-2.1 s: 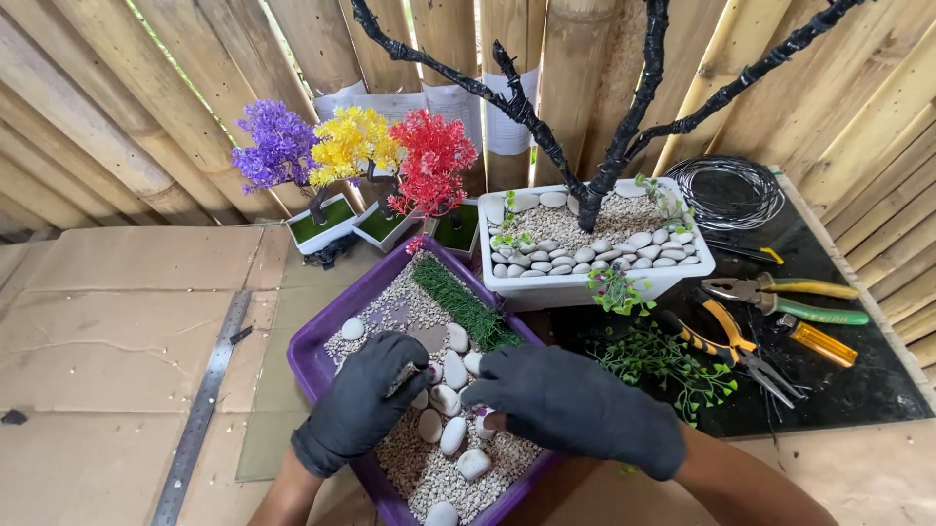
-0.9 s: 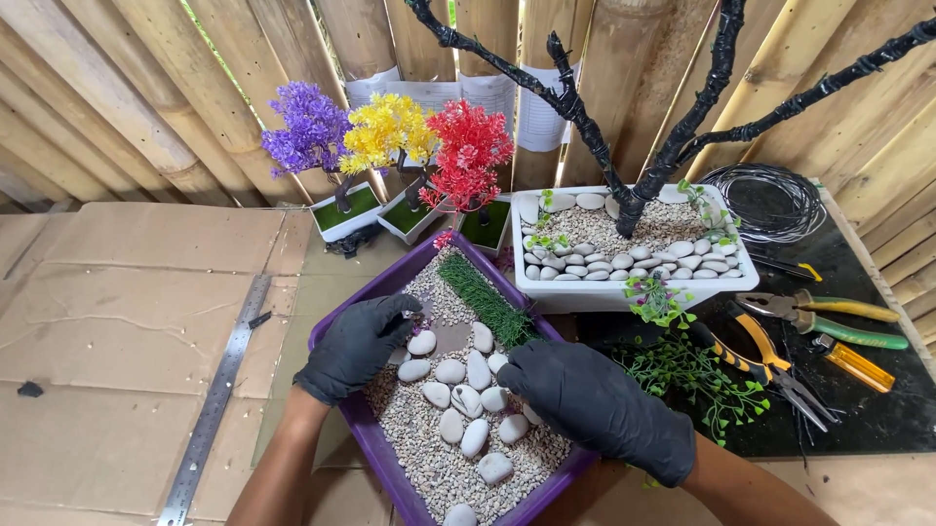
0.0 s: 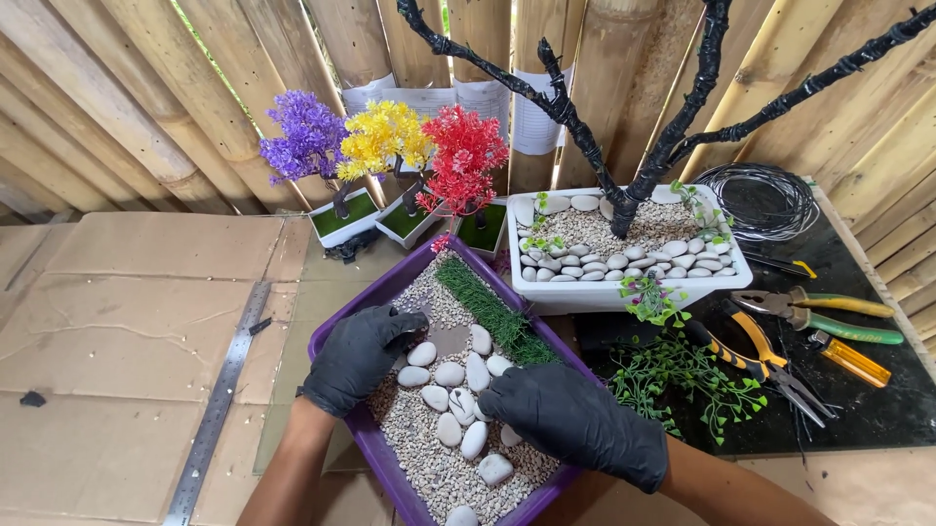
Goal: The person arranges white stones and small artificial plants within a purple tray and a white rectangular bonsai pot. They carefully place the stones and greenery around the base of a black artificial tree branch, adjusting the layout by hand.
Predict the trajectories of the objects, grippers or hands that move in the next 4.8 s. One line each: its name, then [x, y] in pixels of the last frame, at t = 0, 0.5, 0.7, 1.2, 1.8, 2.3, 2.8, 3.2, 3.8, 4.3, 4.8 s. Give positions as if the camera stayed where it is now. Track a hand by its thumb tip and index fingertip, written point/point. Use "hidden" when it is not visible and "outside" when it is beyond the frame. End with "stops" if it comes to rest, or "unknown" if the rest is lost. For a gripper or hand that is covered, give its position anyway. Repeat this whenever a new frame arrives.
purple and white flower sprig: hidden hidden hidden hidden hidden [424, 335] [512, 354] [530, 351] [520, 346] [506, 343] [484, 325]
left hand: [411, 343]/[425, 320] [409, 345]/[416, 335] [410, 341]/[412, 339] [418, 343]/[427, 323] [409, 327]/[410, 336] [420, 329]/[426, 331] [514, 348]/[518, 344] [530, 342]/[535, 344] [523, 339]/[526, 339] [507, 321]/[519, 315] [489, 315]/[504, 326]
right hand: [506, 415]/[489, 412] [517, 401]/[491, 393] [518, 395]/[497, 388] [535, 393]/[507, 391] [477, 399]/[481, 401] [482, 398]/[481, 397] [526, 354]/[524, 347] [538, 362]/[536, 357] [519, 356]/[532, 364] [511, 342]/[517, 339] [520, 354]/[524, 352]

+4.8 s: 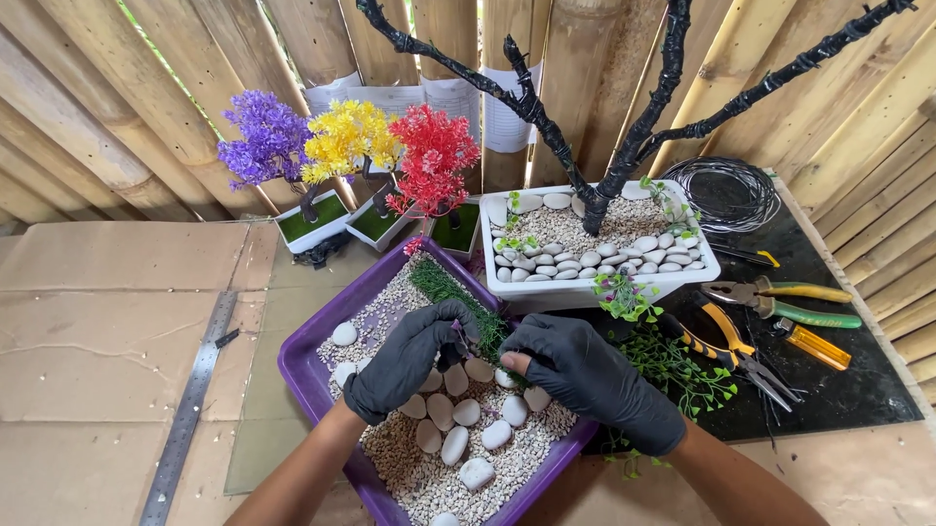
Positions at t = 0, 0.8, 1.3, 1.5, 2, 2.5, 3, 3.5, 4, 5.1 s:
small purple flower sprig: [491, 372] [495, 403] hidden hidden hidden hidden [783, 290] [832, 271] [829, 278] [756, 258]
left hand: [466, 319]/[481, 330] [456, 343]/[457, 342] [478, 393]/[465, 382] [474, 422]/[471, 402] [485, 412]/[479, 418] [484, 420]/[483, 419] [472, 456]/[474, 432] [473, 458]/[479, 431] [471, 462]/[477, 436] [462, 448]/[478, 432]
right hand: [498, 358]/[503, 355] [499, 399]/[498, 396] [498, 388]/[505, 385] [500, 382]/[506, 382] [504, 390]/[509, 384] [535, 400]/[533, 394] [785, 276]/[793, 276] [846, 246]/[862, 250] [843, 251]/[856, 262] [761, 244]/[771, 243]

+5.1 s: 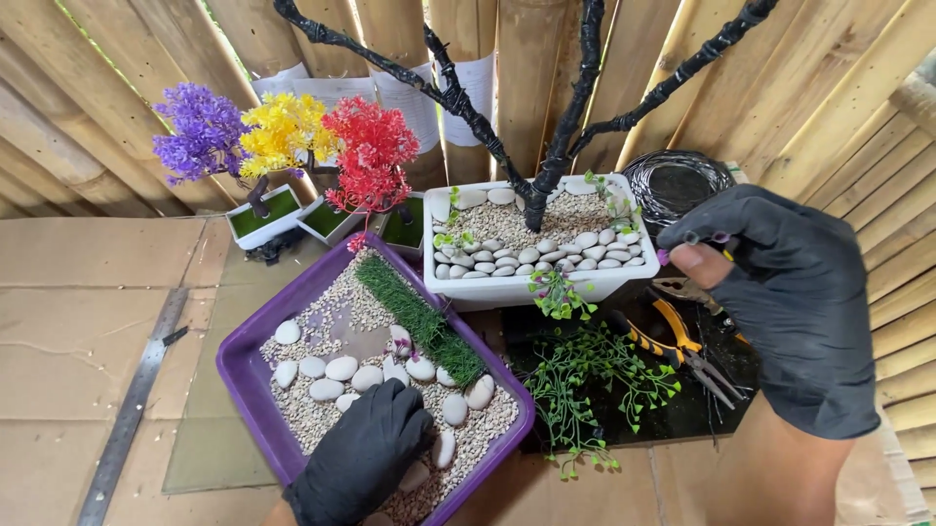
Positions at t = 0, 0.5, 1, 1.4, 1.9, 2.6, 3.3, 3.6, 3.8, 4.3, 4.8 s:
small purple flower sprig: [663, 256] [616, 262] hidden hidden hidden hidden hidden hidden hidden hidden hidden
left hand: [404, 445]/[418, 430] [435, 344]/[437, 342] [443, 311]/[465, 354] [454, 324]/[457, 351] [477, 322]/[496, 308] [529, 262]/[530, 274] [410, 262]/[420, 257] [424, 278]/[433, 270] [425, 277]/[436, 272] [429, 283]/[438, 275] [432, 286]/[441, 277]
right hand: [667, 241]/[676, 241] [622, 258]/[624, 255] [455, 366]/[458, 363] [454, 362]/[460, 363] [500, 306]/[496, 300] [553, 250]/[555, 247] [566, 225]/[572, 225] [566, 227]/[581, 231] [571, 229]/[588, 232] [571, 228]/[584, 232] [583, 232]/[579, 229]

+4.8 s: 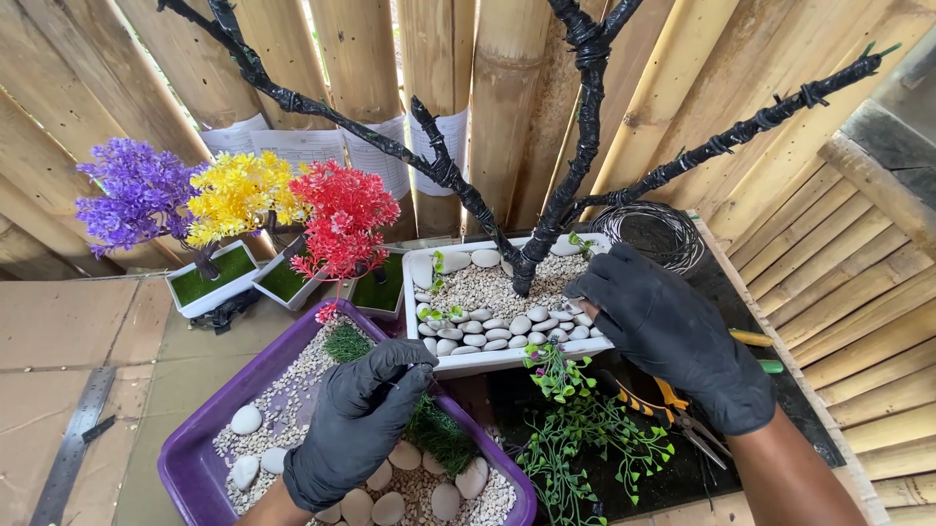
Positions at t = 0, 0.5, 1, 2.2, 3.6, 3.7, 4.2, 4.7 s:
left hand: [420, 372]/[429, 360] [421, 375]/[430, 362] [425, 375]/[432, 365] [426, 377]/[435, 368] [429, 378]/[436, 369] [428, 379]/[436, 368] [433, 380]/[438, 374] [436, 383]/[442, 371]
right hand: [578, 306]/[573, 301] [573, 309]/[572, 311] [588, 306]/[593, 310] [583, 292]/[590, 297] [587, 296]/[555, 281] [578, 300]/[558, 294] [550, 276]/[557, 271] [541, 282]/[566, 264]

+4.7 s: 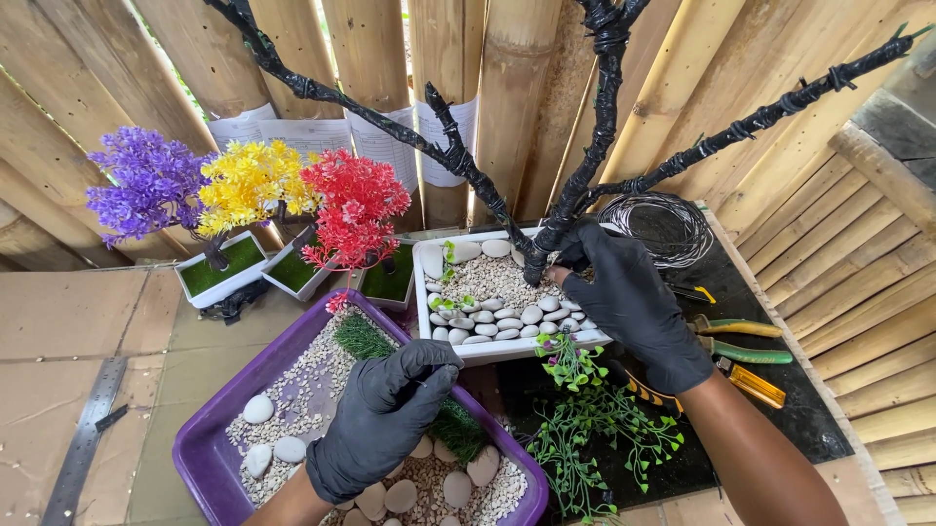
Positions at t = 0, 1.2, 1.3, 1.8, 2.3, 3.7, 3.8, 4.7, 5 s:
small purple flower sprig: hidden hidden hidden hidden hidden hidden [402, 377] [475, 371] [496, 369]
left hand: [448, 372]/[455, 360] [450, 375]/[458, 364] [450, 376]/[458, 363] [450, 377]/[457, 362] [449, 376]/[457, 365] [361, 313]/[448, 331] [377, 309]/[466, 331] [491, 370]/[491, 313] [481, 364]/[497, 318]
right hand: [552, 272]/[577, 254] [548, 274]/[572, 254] [546, 279]/[567, 255] [550, 275]/[566, 256] [544, 276]/[552, 269] [520, 358]/[523, 339] [474, 402]/[449, 363] [501, 371]/[503, 360] [494, 384]/[478, 355]

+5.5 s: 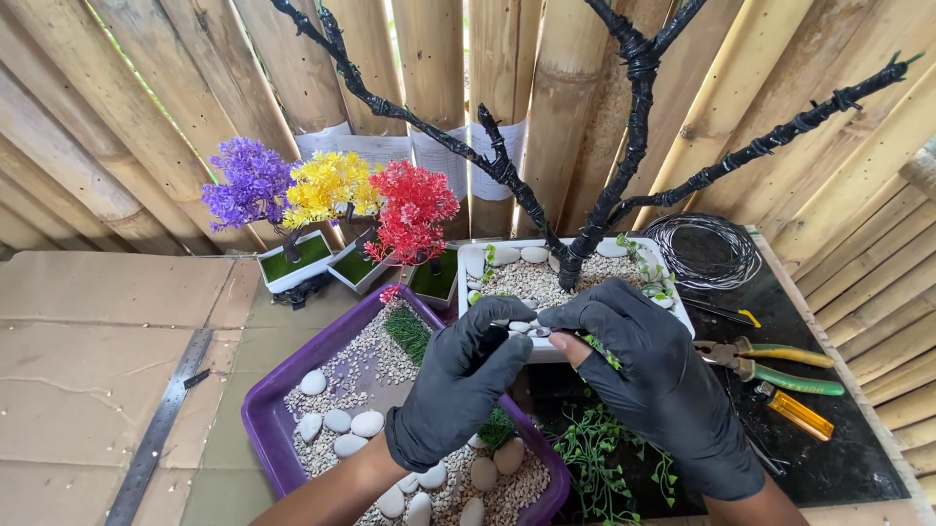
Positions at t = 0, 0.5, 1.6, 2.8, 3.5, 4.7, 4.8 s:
small purple flower sprig: [528, 332] [530, 306] [517, 308] [538, 301] [575, 323] [554, 288] [543, 278]
left hand: [525, 339]/[536, 322] [514, 318]/[517, 313] [502, 329]/[510, 291] [523, 312]/[530, 312] [573, 319]/[580, 326] [560, 289]/[557, 298] [547, 280]/[548, 283]
right hand: [554, 332]/[545, 316] [562, 334]/[585, 329] [511, 352]/[533, 312] [657, 273]/[677, 279] [584, 318]/[585, 305] [623, 287]/[627, 281] [637, 281]/[639, 277]

